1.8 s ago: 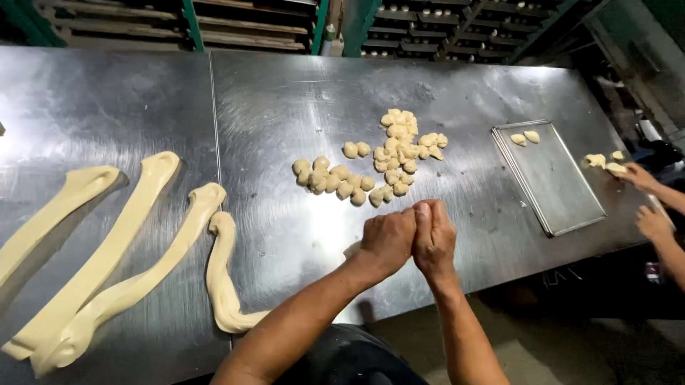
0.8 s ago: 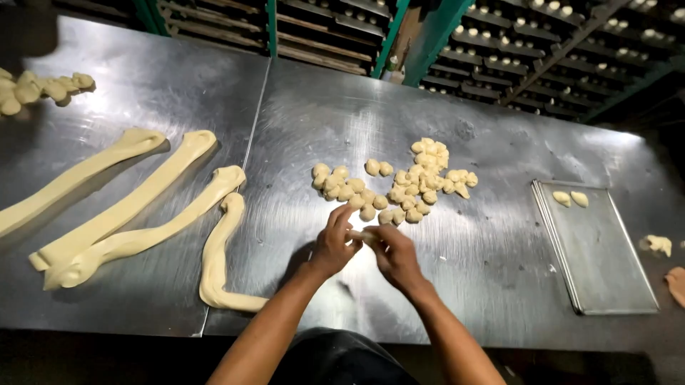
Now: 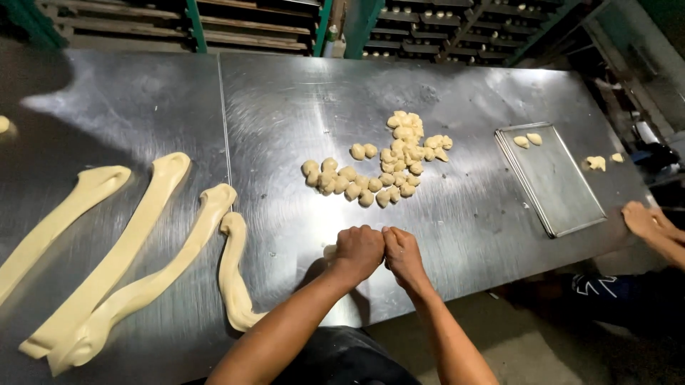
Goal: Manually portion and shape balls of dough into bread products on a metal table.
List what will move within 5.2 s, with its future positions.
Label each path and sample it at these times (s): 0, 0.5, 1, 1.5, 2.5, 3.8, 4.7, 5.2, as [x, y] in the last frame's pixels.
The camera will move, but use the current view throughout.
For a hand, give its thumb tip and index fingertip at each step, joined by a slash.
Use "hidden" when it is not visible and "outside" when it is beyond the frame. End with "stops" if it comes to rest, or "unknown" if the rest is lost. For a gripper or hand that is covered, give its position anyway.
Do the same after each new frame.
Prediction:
rope of pale dough: [240, 317] [248, 318] [257, 314] [248, 314] [258, 326] [245, 327] [266, 313] [252, 322]
left hand: [376, 242]/[373, 245] [349, 234]/[355, 204] [389, 237]/[380, 240] [380, 243]/[377, 246] [389, 250]/[385, 254] [368, 263]/[361, 262] [331, 256]/[314, 255] [337, 277]/[324, 264]
right hand: [385, 228]/[385, 247] [387, 216]/[388, 201] [388, 218]/[382, 211] [390, 229]/[389, 242] [388, 237]/[380, 228] [379, 242]/[372, 234] [385, 193]/[388, 184] [384, 174]/[382, 148]

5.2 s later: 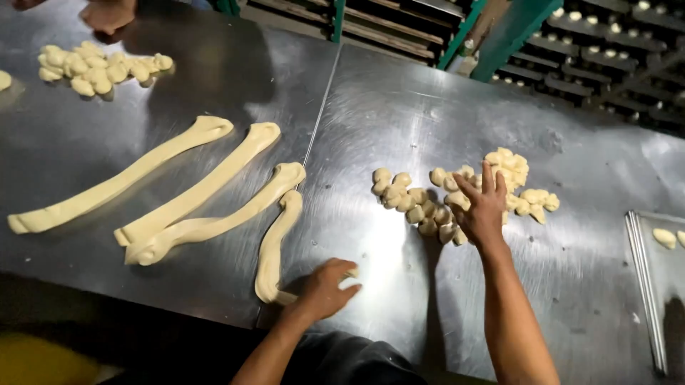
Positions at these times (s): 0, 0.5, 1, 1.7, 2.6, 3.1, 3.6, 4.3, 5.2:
rope of pale dough: [267, 289] [258, 295] [289, 303] [321, 266] [306, 255] [315, 263] [337, 267] [337, 273] [308, 265]
left hand: [358, 285]/[352, 267] [295, 216]/[292, 196] [302, 261]/[286, 245] [301, 308]/[326, 281] [356, 310]/[368, 286] [387, 291]/[379, 286] [418, 264]/[412, 265] [404, 278]/[426, 252] [389, 294]/[387, 286]
right hand: [451, 203]/[458, 175] [338, 296]/[350, 272] [390, 345]/[396, 332] [372, 308]/[381, 294] [362, 298]/[367, 280] [398, 284]/[399, 271] [432, 251]/[428, 257] [437, 271]/[451, 253] [402, 283]/[399, 269]

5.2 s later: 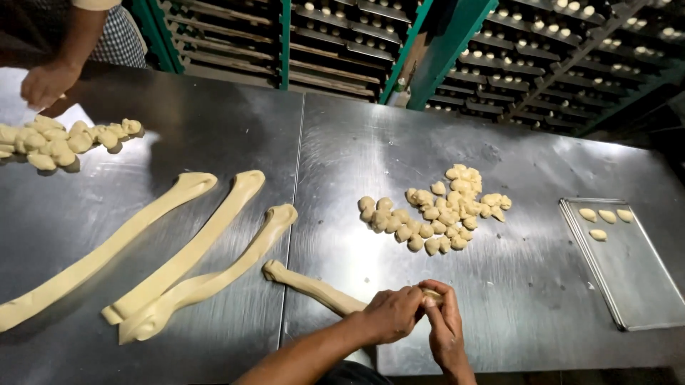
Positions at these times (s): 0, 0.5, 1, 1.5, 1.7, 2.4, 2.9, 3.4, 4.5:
rope of pale dough: [338, 302] [347, 304] [356, 309] [355, 307] [346, 301] [355, 299] [362, 306] [349, 299] [349, 299]
left hand: [423, 312]/[418, 304] [409, 289]/[404, 289] [426, 310]/[432, 267] [423, 310]/[429, 296] [411, 303]/[410, 284] [437, 311]/[431, 308] [442, 295]/[438, 295] [425, 304]/[420, 304] [426, 289]/[413, 292]
right hand: [432, 298]/[424, 286] [429, 312]/[431, 329] [422, 299]/[421, 291] [435, 292]/[433, 279] [427, 307]/[421, 294] [445, 297]/[441, 284] [454, 274]/[449, 286] [439, 283]/[435, 301] [442, 268]/[437, 260]

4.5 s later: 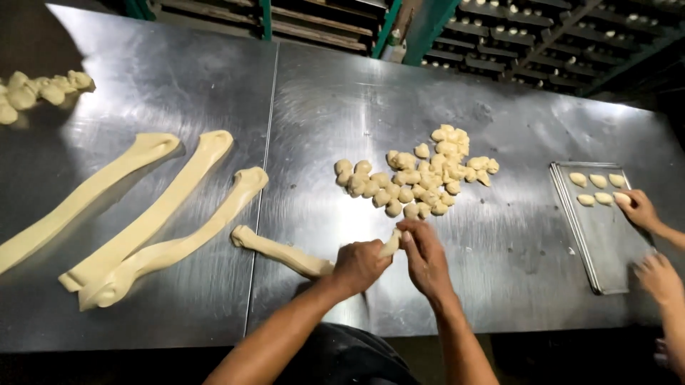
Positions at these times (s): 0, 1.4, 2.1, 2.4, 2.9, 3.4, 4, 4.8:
rope of pale dough: [312, 266] [321, 256] [309, 271] [280, 265] [309, 267] [308, 260] [300, 258] [351, 261]
left hand: [393, 255]/[380, 258] [426, 256]/[419, 256] [378, 270]/[374, 273] [345, 238]/[337, 230] [387, 250]/[377, 252] [385, 248]/[385, 246] [361, 252]/[366, 210] [284, 264]/[290, 251]
right hand: [407, 235]/[403, 226] [434, 234]/[427, 217] [394, 255]/[391, 268] [375, 277]/[377, 276] [405, 231]/[408, 226] [401, 229]/[396, 245] [366, 266]/[366, 235] [405, 262]/[404, 256]

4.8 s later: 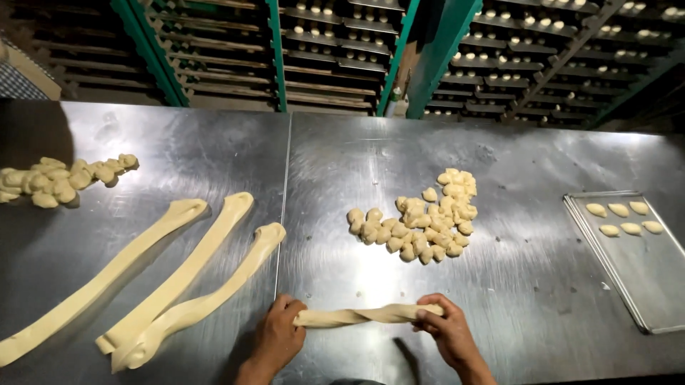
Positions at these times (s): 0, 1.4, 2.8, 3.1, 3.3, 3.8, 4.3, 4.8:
rope of pale dough: [366, 314] [378, 322] [324, 345] [333, 346] [367, 311] [354, 338] [341, 345] [319, 345]
left hand: [298, 323]/[304, 309] [348, 282]/[319, 261] [408, 345]/[404, 344] [410, 327]/[403, 333] [388, 299]/[385, 300] [416, 298]/[414, 267] [421, 320]/[417, 322] [384, 335]/[379, 336]
right hand: [422, 312]/[421, 305] [431, 332]/[437, 303] [421, 326]/[418, 327] [420, 316]/[415, 333] [411, 331]/[412, 348] [427, 304]/[422, 296] [422, 298]/[419, 300] [394, 318]/[393, 330]

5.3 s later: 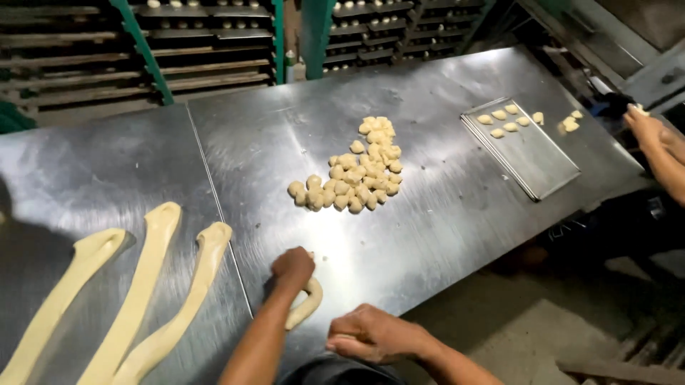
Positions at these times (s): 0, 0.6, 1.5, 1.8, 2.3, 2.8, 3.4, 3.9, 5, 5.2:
rope of pale dough: [308, 303] [328, 303] [293, 322] [316, 285] [325, 277] [333, 280] [319, 252] [345, 265] [328, 266] [346, 261]
small dough ball: hidden hidden hidden [344, 282] [346, 223] stops
left hand: [311, 259]/[306, 261] [347, 279]/[340, 284] [340, 292]/[339, 291] [327, 273]/[326, 276] [329, 276]/[322, 245] [340, 272]/[338, 272] [325, 280]/[326, 248] [360, 271]/[357, 275] [322, 275]/[319, 264] [350, 271]/[343, 273]
right hand: [335, 332]/[344, 338] [357, 264]/[354, 253] [347, 266]/[344, 277] [338, 272]/[342, 289] [335, 278]/[331, 267] [339, 247]/[340, 254] [343, 258]/[346, 240] [347, 256]/[342, 259] [347, 263]/[344, 255] [363, 248]/[358, 244]

